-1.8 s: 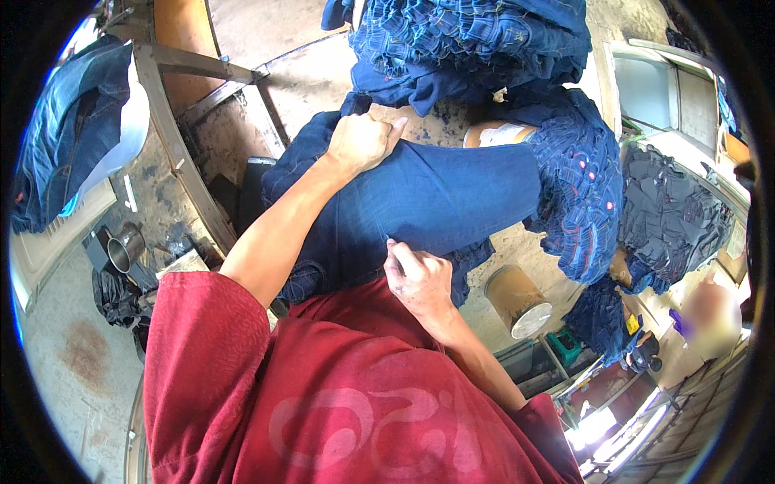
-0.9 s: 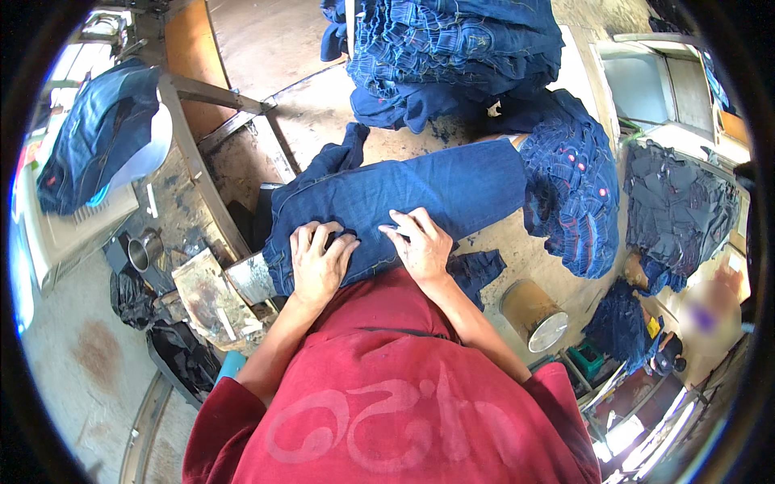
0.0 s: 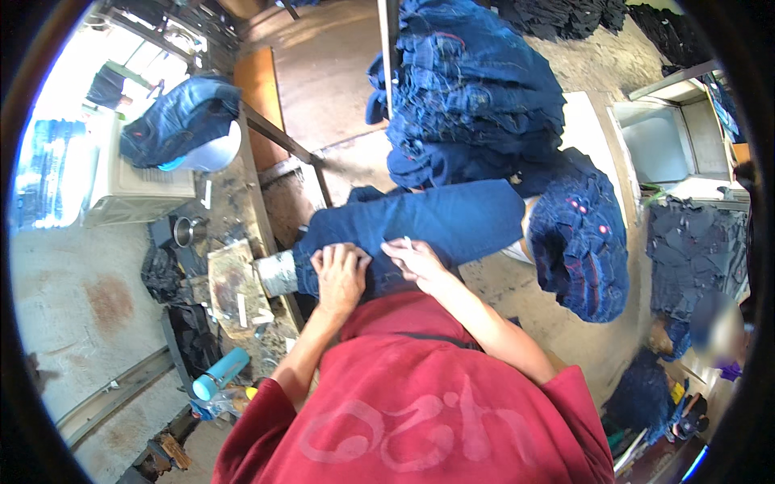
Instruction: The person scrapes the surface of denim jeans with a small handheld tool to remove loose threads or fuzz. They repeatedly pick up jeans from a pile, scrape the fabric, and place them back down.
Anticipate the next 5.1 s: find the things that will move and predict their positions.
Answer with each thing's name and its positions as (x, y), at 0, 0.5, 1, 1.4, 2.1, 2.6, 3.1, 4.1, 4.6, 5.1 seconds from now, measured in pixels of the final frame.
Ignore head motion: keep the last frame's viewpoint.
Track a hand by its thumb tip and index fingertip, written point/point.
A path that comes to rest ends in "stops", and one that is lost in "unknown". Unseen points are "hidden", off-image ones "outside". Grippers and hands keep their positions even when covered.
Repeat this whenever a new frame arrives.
blue denim jeans: (402, 223) (402, 222) (401, 227) (401, 229) (400, 230) (409, 228) (404, 225) (388, 231) (544, 180) (571, 19)
small metal scraping tool: (407, 244) (412, 245) (427, 250) (429, 254) (430, 255) (410, 267) (390, 265) (511, 227) (677, 174) (642, 231)
left hand: (366, 259)/(359, 253) (396, 268)/(388, 247) (389, 259)/(394, 264) (392, 268)/(395, 269) (392, 271)/(392, 271) (372, 283)/(384, 243) (350, 277)/(361, 233) (276, 202)/(288, 204) (475, 167)/(474, 155) outside
right hand: (384, 242)/(384, 248) (393, 247)/(400, 254) (411, 246)/(427, 260) (414, 247)/(431, 262) (415, 251)/(430, 265) (410, 265)/(416, 264) (392, 264)/(402, 263) (510, 213)/(513, 225) (676, 157)/(678, 167) (724, 184)/(733, 187)

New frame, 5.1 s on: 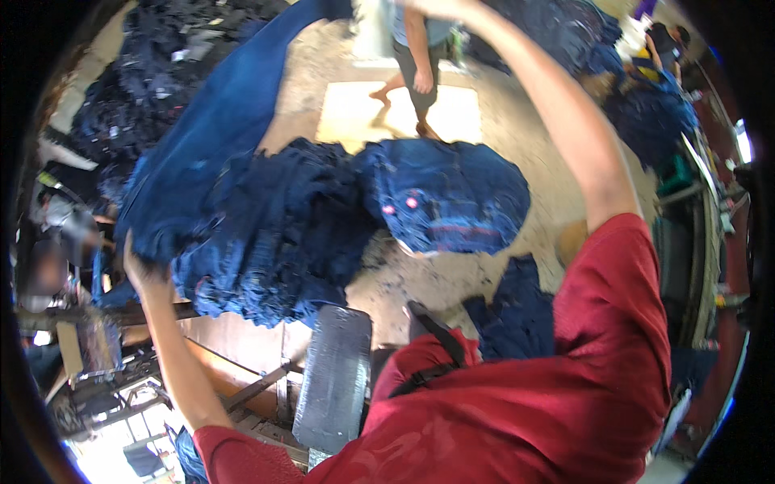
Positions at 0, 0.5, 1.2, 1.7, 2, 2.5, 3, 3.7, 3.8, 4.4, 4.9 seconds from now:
blue denim jeans: (208, 139) (229, 308) stops
blue denim jeans: (446, 191) (437, 186) (280, 239) (344, 360) (346, 371) (315, 387) (312, 373) (308, 407) (302, 407) (340, 389) (317, 381)
small metal scraping tool: (434, 143) (476, 198) (306, 211) (380, 402) (389, 325) (401, 199) (389, 120) (309, 393) (305, 379) (372, 284) (338, 372)
left hand: (133, 235)/(144, 224) (235, 327)/(234, 323) (238, 214)/(273, 189) (301, 393)/(308, 378) (293, 437)/(300, 425) (369, 351)/(346, 336) (399, 288)/(359, 270) (407, 304)/(383, 290) (406, 304)/(382, 291) (341, 423)/(308, 423) (326, 325)/(321, 340)
right hand: outside (479, 219)/(472, 187) (312, 229)/(299, 206) (380, 416)/(371, 393) (390, 292)/(396, 298) (376, 207)/(392, 206) (363, 128)/(382, 134) (316, 388)/(307, 389) (314, 375)/(300, 375) (369, 288)/(376, 282) (345, 376)/(334, 372)

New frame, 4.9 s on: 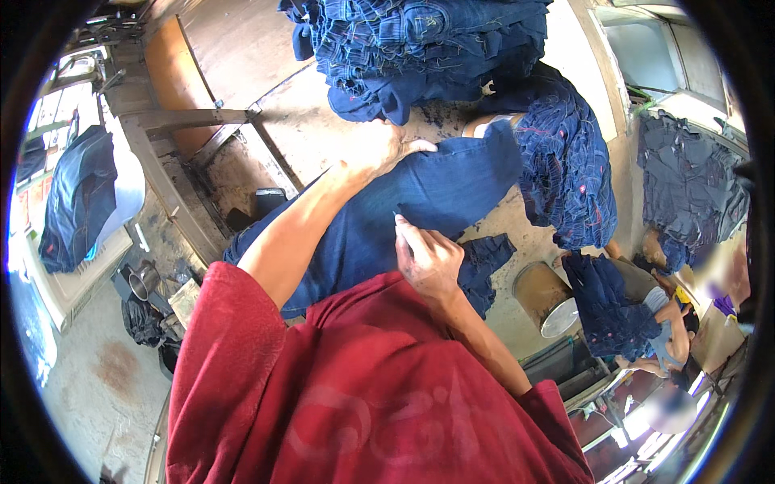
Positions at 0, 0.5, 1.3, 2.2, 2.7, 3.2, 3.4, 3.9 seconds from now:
blue denim jeans: (381, 218) (381, 216) (382, 222) (382, 222) (382, 222) (378, 222) (370, 211) (365, 224)
small metal scraping tool: (401, 221) (402, 232) (405, 228) (405, 218) (407, 215) (439, 210) stops
left hand: (427, 151)/(388, 151) (417, 127)/(408, 110) (415, 129)/(403, 112) (413, 128)/(403, 116) (414, 124)/(403, 113) (409, 137)/(394, 124) (373, 235)/(368, 229) (399, 251)/(393, 232)
right hand: (402, 232)/(399, 217) (403, 245)/(400, 231) (405, 235)/(404, 225) (408, 226)/(407, 225) (406, 218)/(408, 224) (435, 214)/(437, 206) (404, 222)/(418, 207) (429, 212)/(433, 212)

